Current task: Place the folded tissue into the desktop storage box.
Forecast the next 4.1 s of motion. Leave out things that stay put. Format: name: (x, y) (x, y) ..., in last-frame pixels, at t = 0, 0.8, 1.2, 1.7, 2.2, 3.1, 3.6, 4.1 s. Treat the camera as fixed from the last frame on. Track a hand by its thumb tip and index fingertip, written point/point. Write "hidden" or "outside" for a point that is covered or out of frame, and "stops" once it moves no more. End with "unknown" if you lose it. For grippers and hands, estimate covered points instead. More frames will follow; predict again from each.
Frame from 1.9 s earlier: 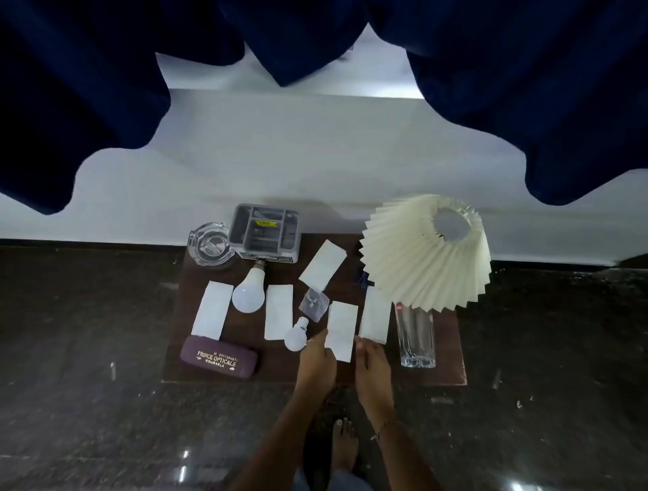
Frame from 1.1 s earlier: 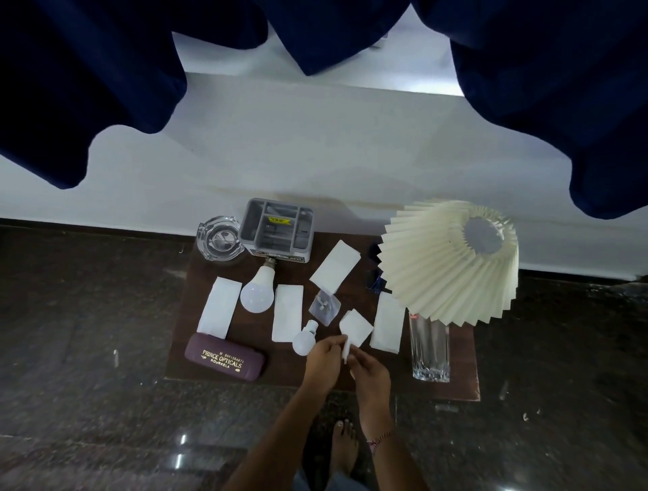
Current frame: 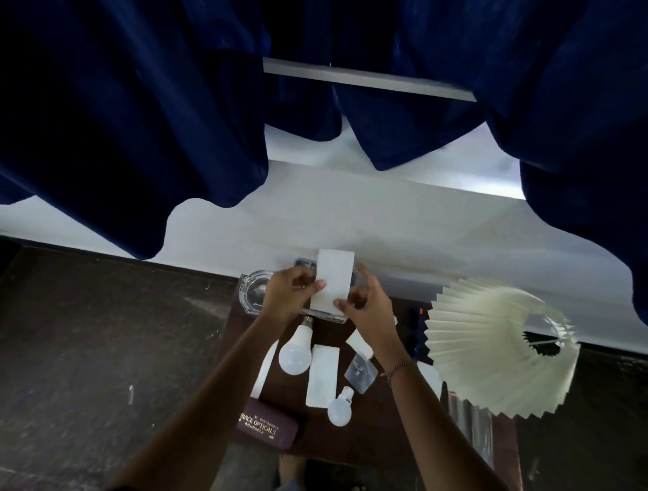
folded white tissue: (333, 280) (322, 262) stops
folded white tissue: (360, 342) (360, 342) (360, 342) (379, 322) (379, 323) (382, 299) (361, 283) (349, 291)
left hand: (322, 284)/(318, 278) (309, 264)/(316, 256) (313, 263)/(317, 246) (376, 334)/(378, 313) (374, 323)/(356, 293) (378, 298)/(373, 296) (347, 286)/(358, 283) (337, 285)/(349, 276)
right hand: (336, 302)/(354, 266) (330, 270)/(328, 264) (344, 267)/(348, 256) (399, 326)/(396, 321) (383, 328)/(383, 326) (377, 305)/(383, 298) (373, 273)/(365, 275) (366, 270)/(351, 275)

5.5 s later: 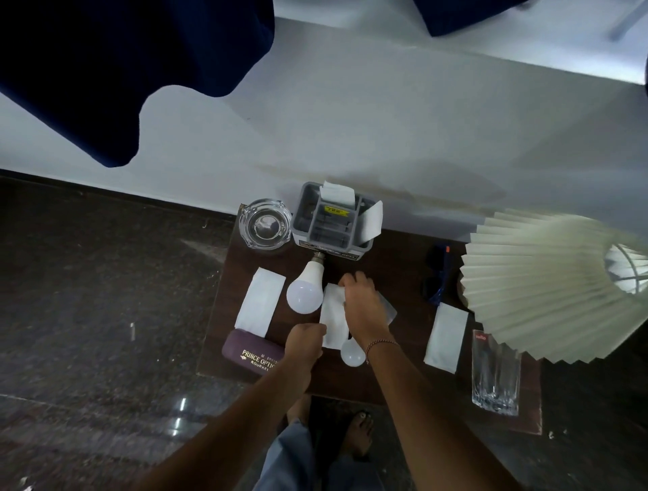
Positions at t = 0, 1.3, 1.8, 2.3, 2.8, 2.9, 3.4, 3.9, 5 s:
folded white tissue: (334, 317) (312, 198) (306, 184) (309, 203) stops
folded white tissue: (446, 338) (446, 338) (446, 338) (446, 338) (446, 338) (446, 338) (453, 333) (435, 343) (398, 294)
left hand: (325, 330)/(329, 334) (314, 196)/(305, 196) (307, 180)/(310, 186) (302, 195)/(315, 210) (349, 248)/(361, 249) (366, 266)/(378, 267) (417, 325)/(427, 335) (416, 327)/(412, 336) (396, 292)/(390, 291)
right hand: (349, 298)/(343, 278) (343, 198)/(347, 178) (320, 174)/(301, 191) (322, 184)/(304, 197) (387, 233)/(364, 236) (403, 251)/(380, 250) (461, 327)/(438, 337) (446, 344)/(432, 342) (393, 295)/(416, 280)

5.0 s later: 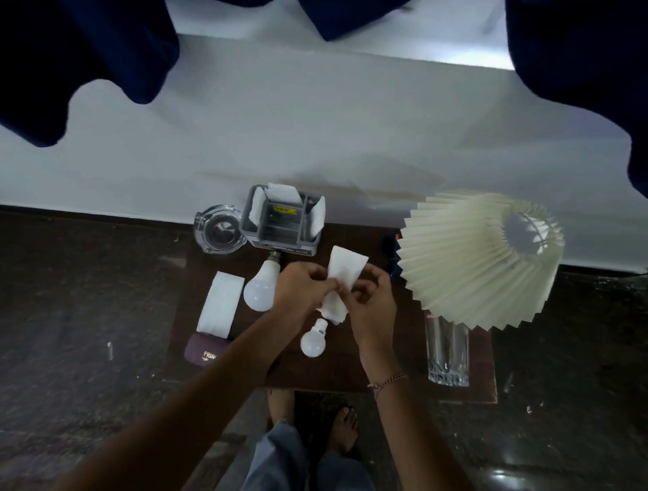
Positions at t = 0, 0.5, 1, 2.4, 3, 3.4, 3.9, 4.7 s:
folded white tissue: (341, 282) (289, 204) (286, 202) (285, 203) (287, 219) (288, 213) (277, 225) (277, 225)
left hand: (339, 280)/(335, 280) (277, 205)/(272, 195) (267, 195)/(270, 187) (262, 196)/(265, 192) (261, 210)/(268, 208) (263, 200)/(269, 201) (231, 224)/(235, 205) (193, 295)/(199, 285)
right hand: (335, 283)/(356, 267) (294, 210)/(305, 186) (294, 209)/(297, 181) (292, 204)/(292, 179) (294, 218)/(290, 195) (297, 210)/(290, 187) (290, 213)/(291, 200) (224, 301)/(229, 295)

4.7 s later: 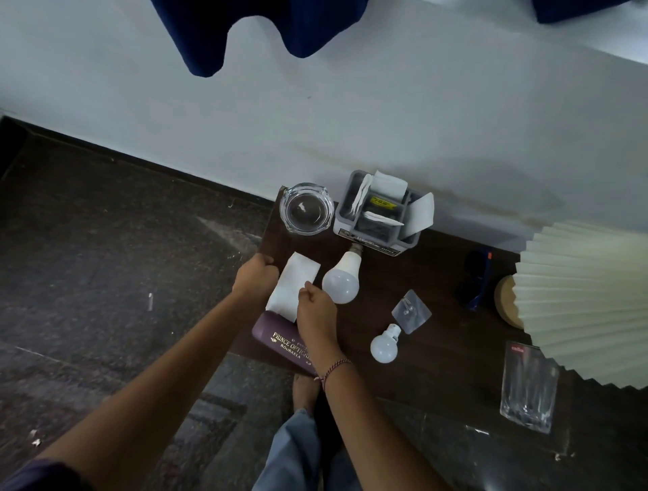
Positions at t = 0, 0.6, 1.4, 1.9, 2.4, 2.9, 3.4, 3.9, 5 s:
folded white tissue: (383, 220) (383, 220) (383, 220) (383, 220) (383, 220) (383, 220) (383, 220) (383, 220) (376, 207)
folded white tissue: (292, 286) (282, 271) (345, 260) (389, 232) (384, 224) (380, 227) (383, 220) (377, 233) (373, 235)
left hand: (270, 271)/(273, 262) (275, 271)/(283, 271) (345, 249)/(339, 247) (383, 239)/(387, 205) (365, 230)/(374, 223) (369, 238)/(377, 217) (364, 222)/(365, 215) (358, 224)/(363, 218) (355, 223)/(353, 223)
right hand: (306, 286)/(306, 280) (292, 272)/(287, 265) (345, 258)/(368, 232) (387, 236)/(400, 213) (386, 232)/(406, 197) (381, 235)/(388, 212) (392, 223)/(396, 202) (389, 239)/(388, 212) (393, 228)/(384, 207)

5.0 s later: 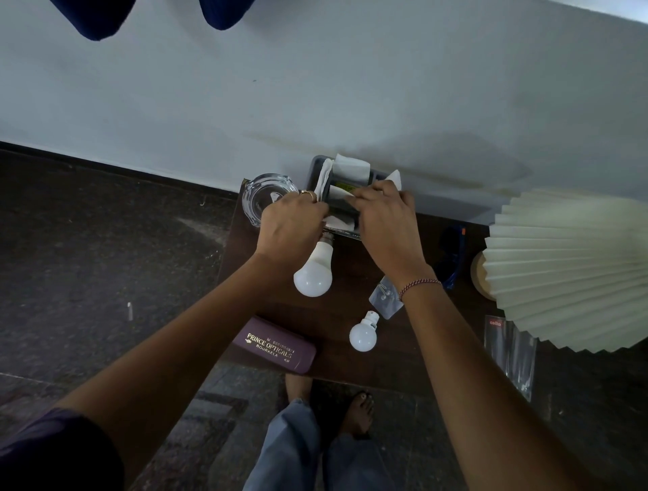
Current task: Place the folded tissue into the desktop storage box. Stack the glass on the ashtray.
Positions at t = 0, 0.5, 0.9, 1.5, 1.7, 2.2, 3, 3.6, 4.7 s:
folded white tissue: (341, 193) (340, 207) stops
clear drinking glass: (510, 356) (510, 356) (510, 356) (510, 356) (510, 356) (510, 356) (494, 360) (406, 344) (262, 223)
left hand: (319, 212)/(319, 212) (317, 234)/(325, 212) (325, 257)/(333, 225) (417, 321)/(422, 310) (442, 341)/(449, 333) (482, 353)/(477, 337) (499, 354)/(486, 345) (397, 342)/(386, 330) (248, 229)/(238, 200)
right hand: (360, 214)/(349, 193) (366, 225)/(355, 208) (384, 244)/(367, 225) (439, 330)/(425, 303) (470, 357)/(459, 327) (544, 375)/(539, 351) (518, 364)/(508, 361) (426, 338)/(428, 332) (281, 214)/(278, 232)

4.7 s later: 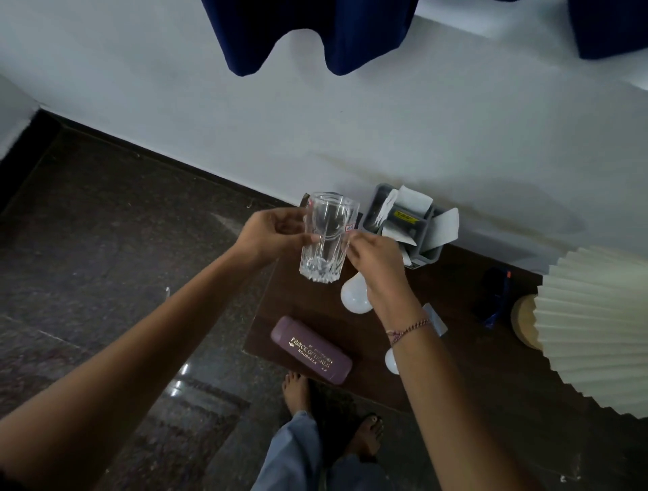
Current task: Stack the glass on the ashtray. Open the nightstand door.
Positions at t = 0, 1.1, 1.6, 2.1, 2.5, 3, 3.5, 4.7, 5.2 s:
clear drinking glass: (327, 238) (331, 196) (331, 202) stops
dark wooden nightstand door: hidden hidden hidden hidden hidden hidden (321, 397) (308, 426) (288, 443)
dark wooden nightstand door: hidden hidden hidden hidden hidden hidden (478, 462) (471, 468) (472, 484)
left hand: (319, 242)/(309, 214) (316, 208)/(322, 177) (317, 202)/(331, 178) (284, 237)/(279, 214) (317, 274)/(313, 252) (354, 370)/(364, 358) (386, 440)/(393, 440) (354, 445)/(310, 427) outside/(308, 463)
right hand: (349, 233)/(341, 249) (343, 178)/(335, 194) (340, 195)/(334, 204) (342, 227)/(343, 238) (366, 272)/(347, 277) (409, 354)/(392, 344) (420, 431)/(406, 427) (403, 468)/(427, 480) outside

